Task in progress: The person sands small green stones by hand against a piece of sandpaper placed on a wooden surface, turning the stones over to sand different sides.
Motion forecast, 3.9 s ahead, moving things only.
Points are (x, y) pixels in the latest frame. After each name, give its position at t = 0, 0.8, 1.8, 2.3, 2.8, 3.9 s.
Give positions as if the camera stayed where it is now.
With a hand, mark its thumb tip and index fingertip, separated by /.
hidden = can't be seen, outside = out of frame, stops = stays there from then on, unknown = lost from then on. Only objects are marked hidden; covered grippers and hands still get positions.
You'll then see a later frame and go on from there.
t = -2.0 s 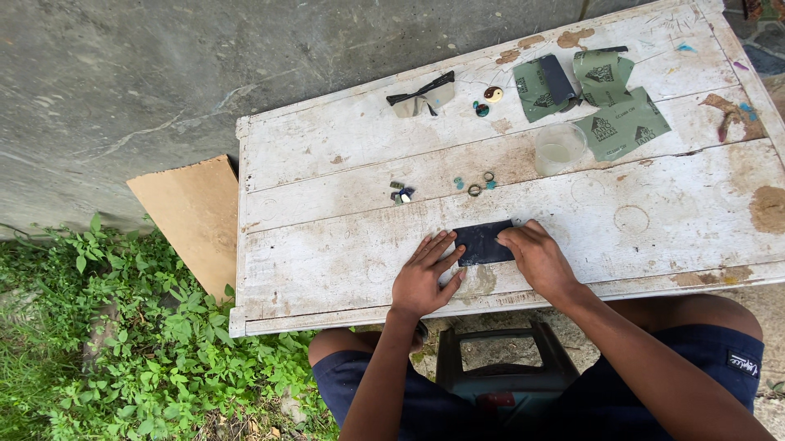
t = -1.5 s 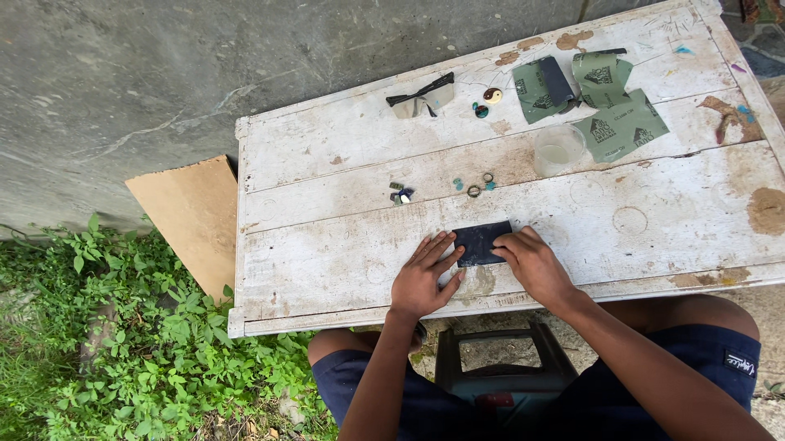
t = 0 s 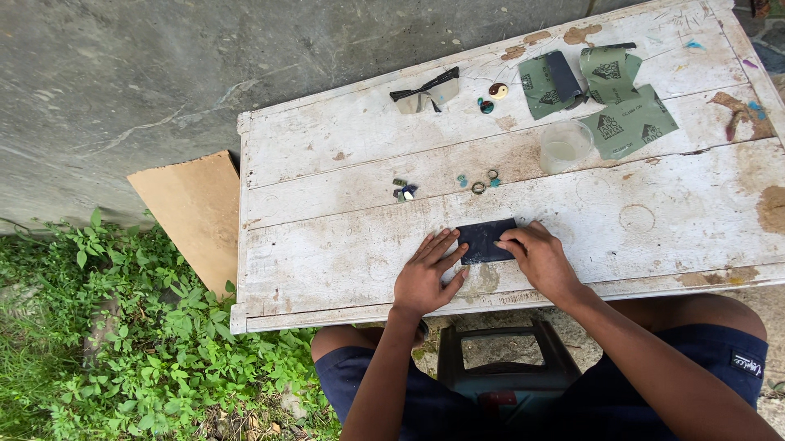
right hand: (501, 242)/(501, 237) (497, 247)/(497, 237) (501, 243)/(501, 239) (502, 241)/(496, 240) (496, 252)/(493, 252) (501, 243)/(499, 240)

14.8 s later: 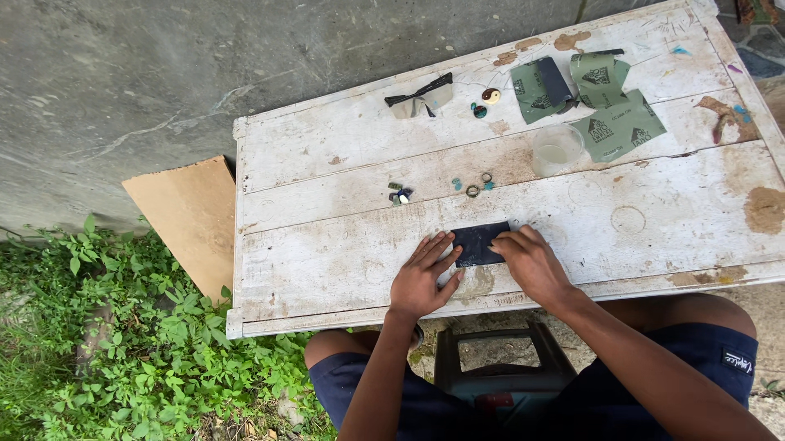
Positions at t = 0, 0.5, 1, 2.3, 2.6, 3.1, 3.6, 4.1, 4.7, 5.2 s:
small green stone: hidden hidden (502, 220) (556, 300) (558, 303) (551, 320) (564, 296) (547, 303) (541, 305) (549, 317)
right hand: (494, 249)/(494, 249) (489, 253)/(491, 253) (512, 218)/(504, 217) (569, 315)/(567, 291) (557, 326)/(568, 295) (544, 335)/(545, 314) (578, 296)/(556, 281) (545, 326)/(540, 287) (534, 324)/(542, 301) (538, 335)/(551, 308)

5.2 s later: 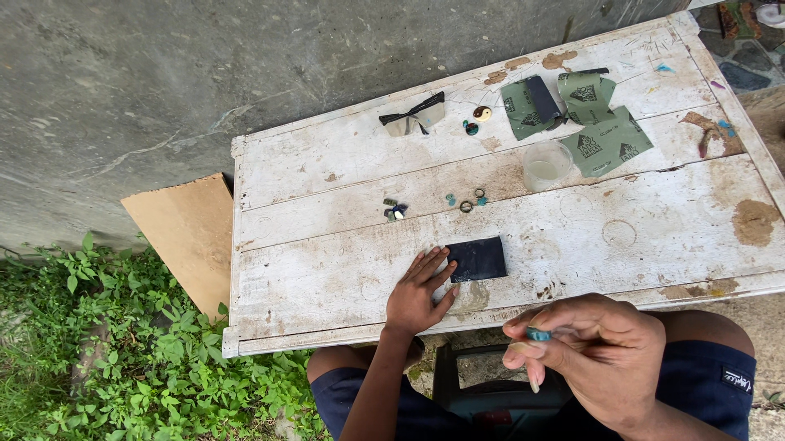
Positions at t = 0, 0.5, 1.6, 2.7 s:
small green stone: (538, 334) (528, 319) (532, 303) (536, 306)
right hand: (528, 353)/(540, 326) (520, 330)/(523, 313) (537, 319)/(534, 296) (541, 321)/(526, 292)

